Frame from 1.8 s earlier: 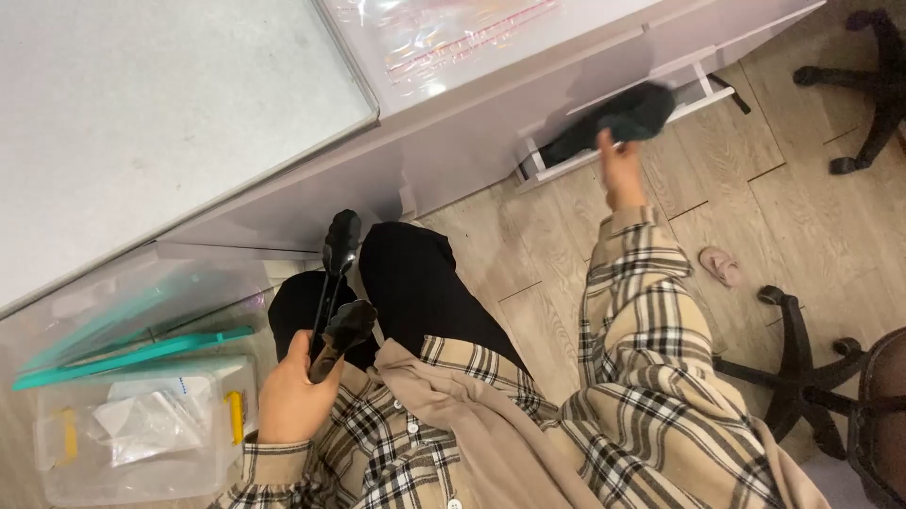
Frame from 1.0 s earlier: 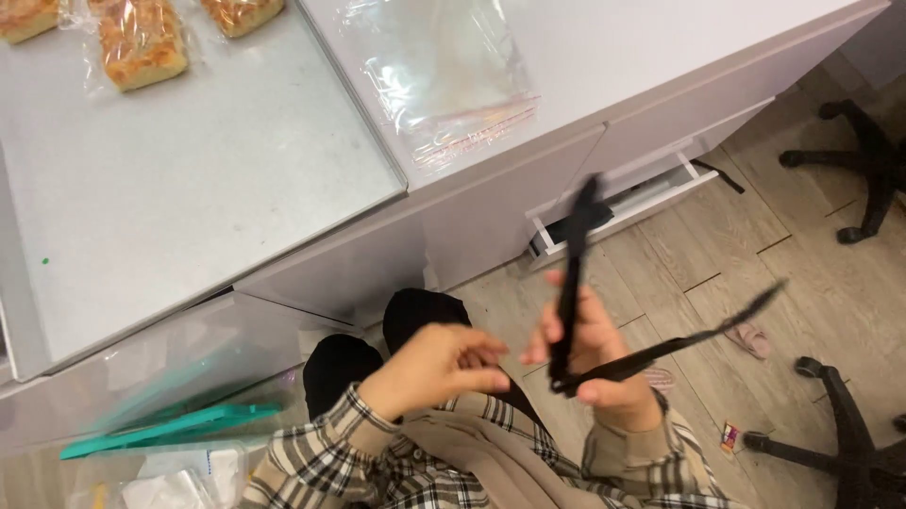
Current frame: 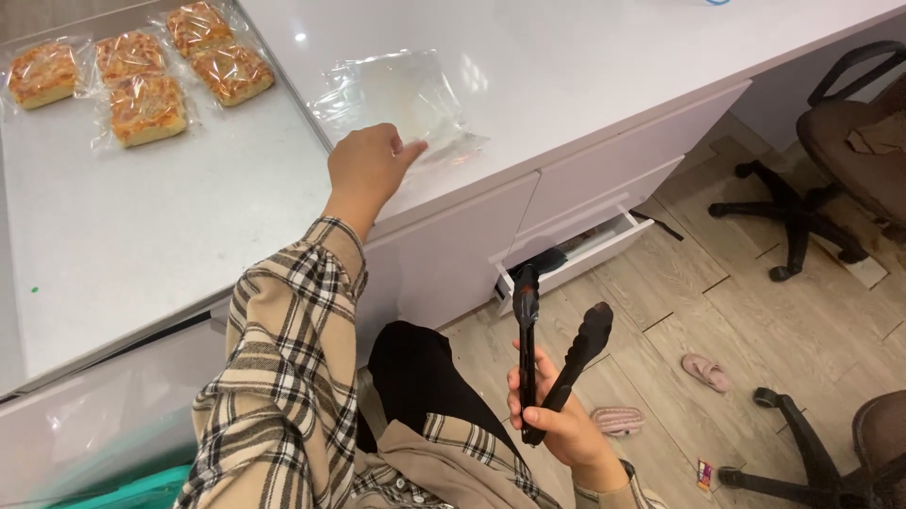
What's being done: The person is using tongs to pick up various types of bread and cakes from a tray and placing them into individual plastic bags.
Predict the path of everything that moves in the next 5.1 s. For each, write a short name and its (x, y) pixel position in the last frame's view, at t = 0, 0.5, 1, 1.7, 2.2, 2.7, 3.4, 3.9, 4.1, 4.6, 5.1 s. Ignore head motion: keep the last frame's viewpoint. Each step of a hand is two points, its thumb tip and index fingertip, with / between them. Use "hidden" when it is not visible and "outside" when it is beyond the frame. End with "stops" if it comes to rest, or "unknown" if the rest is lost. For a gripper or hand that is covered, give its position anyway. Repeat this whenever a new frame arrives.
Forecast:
black tongs: (548, 356) (531, 336) (376, 351) (356, 341) (326, 339) (222, 457) (158, 503) (183, 466) outside (220, 478) (210, 466)
clear plastic bag: (389, 106) (245, 72) (201, 174) (259, 300) (206, 340) (115, 482) outside (108, 502) outside outside outside
left hand: (421, 141)/(396, 160) (265, 106)/(250, 84) (269, 229)/(210, 197) (243, 318)/(261, 291) (364, 465)/(323, 410) outside/(32, 407) outside/(4, 477) outside/(110, 457) outside outside/(45, 449) outside
right hand: (520, 411)/(515, 343) (518, 381)/(503, 335) (399, 404)/(360, 360) (364, 383)/(353, 351) (335, 372)/(309, 349) (249, 477)/(231, 467) outside/(173, 483) outside/(203, 463) outside/(200, 479) outside/(237, 454) outside/(224, 457)

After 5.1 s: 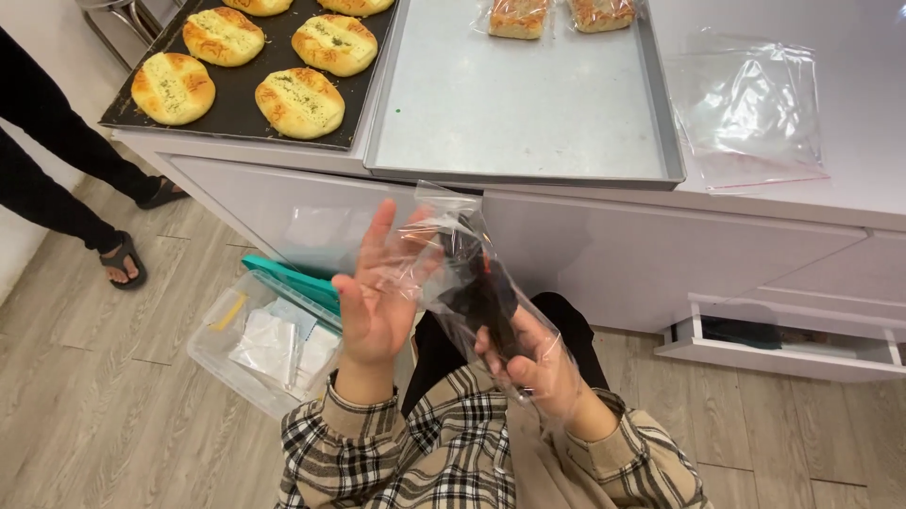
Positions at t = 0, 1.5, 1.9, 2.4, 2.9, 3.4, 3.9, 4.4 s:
black tongs: (484, 297) (340, 83) (330, 103) (335, 98) (344, 100) (369, 44) (368, 51) (345, 80)
clear plastic bag: (460, 283) (152, 398) (157, 377) (164, 362) (155, 246) (124, 68) (208, 62) (256, 45)
oval herb bread: (299, 103) (299, 103) (288, 107) (293, 103) (285, 75) (274, 16) (273, 42) (263, 78)
left hand: (338, 280)/(391, 206) (68, 441)/(119, 414) (78, 415)/(126, 392) (91, 393)/(135, 371) (72, 289)/(137, 266) (30, 121)/(114, 137) (108, 72)/(173, 84) (125, 51)/(181, 12)
right hand: (516, 363)/(480, 299) (335, 74)/(374, 127) (322, 95)/(375, 134) (322, 90)/(356, 125) (335, 86)/(347, 112) (375, 26)/(371, 67) (382, 37)/(372, 73) (353, 71)/(347, 95)

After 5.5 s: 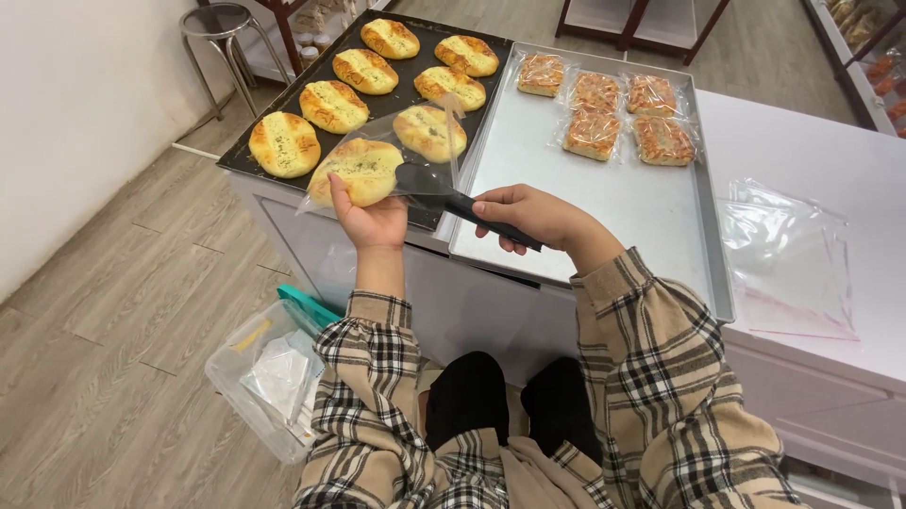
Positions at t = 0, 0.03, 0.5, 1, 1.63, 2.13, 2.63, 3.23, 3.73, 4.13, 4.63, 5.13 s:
black tongs: (464, 205) (469, 207) (702, 252) (866, 374) hidden hidden outside outside outside outside outside outside
clear plastic bag: (382, 163) (381, 163) (500, 178) (599, 216) stops
oval herb bread: (357, 173) (355, 172) (487, 176) (571, 215) stops
clear plastic bag: (788, 262) (788, 262) (788, 262) (788, 262) (788, 262) (788, 262) (788, 262) (788, 262) (782, 257) (820, 250) (785, 242) (823, 263)
left hand: (329, 172)/(349, 160) (330, 174)/(349, 162) (476, 167)/(487, 166) (602, 243)/(573, 236) (591, 455)/(585, 458) unknown
right hand: (477, 210)/(468, 214) (480, 211)/(471, 215) (749, 264)/(666, 249) outside/(815, 354) unknown

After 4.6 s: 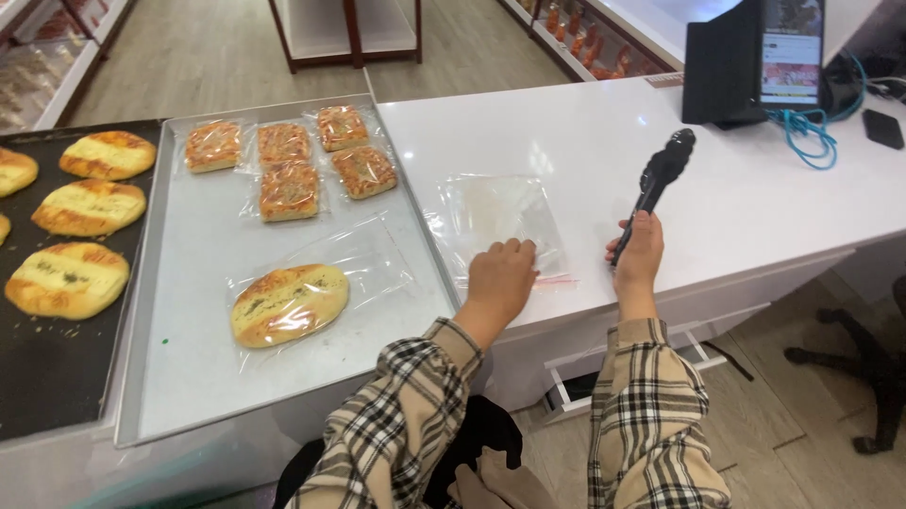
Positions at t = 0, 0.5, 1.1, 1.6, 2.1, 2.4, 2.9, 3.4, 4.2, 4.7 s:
black tongs: (648, 195) (657, 203) (617, 356) (437, 414) (419, 435) (421, 420) (413, 486) (391, 458) (383, 465) (379, 470)
clear plastic bag: (498, 230) (530, 239) (442, 320) (307, 469) outside (341, 498) (202, 409) (255, 415) (255, 437) (257, 433)
left hand: (531, 273)/(527, 263) (490, 204)/(500, 196) (303, 383)/(315, 339) outside outside outside/(334, 475) (191, 436)/(181, 411) (229, 447)/(222, 411) (230, 451)/(221, 421) (231, 461)/(224, 426)
right hand: (645, 211)/(638, 209) (659, 215)/(640, 215) (567, 402)/(578, 340) (399, 473)/(408, 391) outside/(379, 424) (389, 492)/(400, 385) outside/(380, 476) (398, 495)/(384, 443) (406, 500)/(388, 453) (401, 506)/(383, 454)

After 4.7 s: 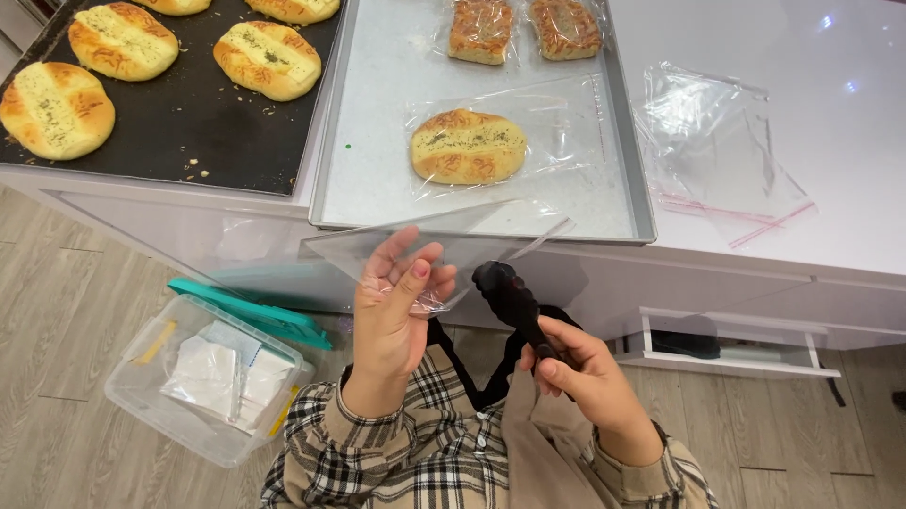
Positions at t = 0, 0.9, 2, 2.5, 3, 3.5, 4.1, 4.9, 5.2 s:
black tongs: (531, 328) (468, 321) (420, 313) (387, 314) (360, 186) (126, 141) (80, 134) (72, 123) (73, 135)
clear plastic bag: (432, 254) (446, 278) (431, 283) (298, 260) outside outside outside outside outside
left hand: (425, 265)/(414, 235) (471, 356)/(466, 298) (348, 332)/(327, 249) (219, 312)/(214, 266) outside/(1, 392) outside outside outside outside
right hand: (547, 365)/(535, 317) (491, 378)/(465, 314) (442, 329)/(442, 293) (426, 345)/(413, 292) (384, 203)/(378, 221) (105, 123)/(171, 166) (42, 118)/(100, 140) (40, 119)/(100, 152) (56, 129)/(91, 154)

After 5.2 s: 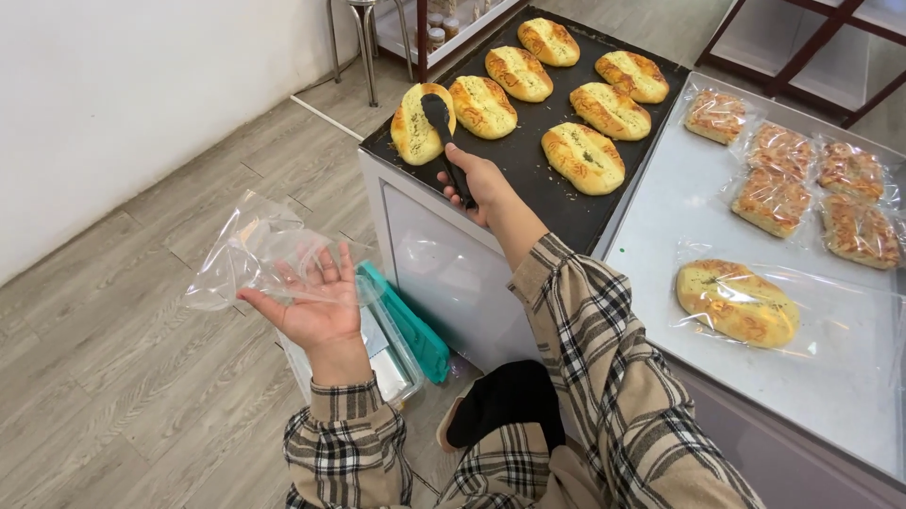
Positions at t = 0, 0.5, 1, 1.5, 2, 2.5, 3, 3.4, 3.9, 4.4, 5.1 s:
black tongs: (449, 151) (469, 161) (510, 145) (660, 215) (669, 224) (666, 223) (678, 217) (746, 160) (679, 64) (667, 74) (685, 94)
clear plastic bag: (269, 260) (287, 243) (295, 232) (429, 100) (492, 94) (475, 98) (587, 102) (730, 16) outside outside (638, 58)
oval herb bread: (422, 123) (432, 134) (473, 107) (594, 137) (605, 159) (602, 168) (603, 174) (678, 99) (616, 42) (618, 28) (631, 61)
left hand: (243, 288)/(279, 265) (258, 268)/(296, 246) (263, 256)/(299, 237) (395, 118)/(412, 127) (457, 109)/(452, 127) (463, 103)/(450, 119) (541, 81)/(589, 60) (647, 10)/outside outside outside (547, 10)/(605, 37)
right hand: (447, 145)/(445, 165) (471, 149)/(459, 176) (518, 132)/(498, 155) (695, 227)/(634, 214) (693, 241)/(648, 236) (690, 239)/(649, 235) (704, 229)/(663, 227) (781, 170)/(722, 169) (710, 68)/(669, 77) (686, 77)/(660, 88) (706, 105)/(672, 104)

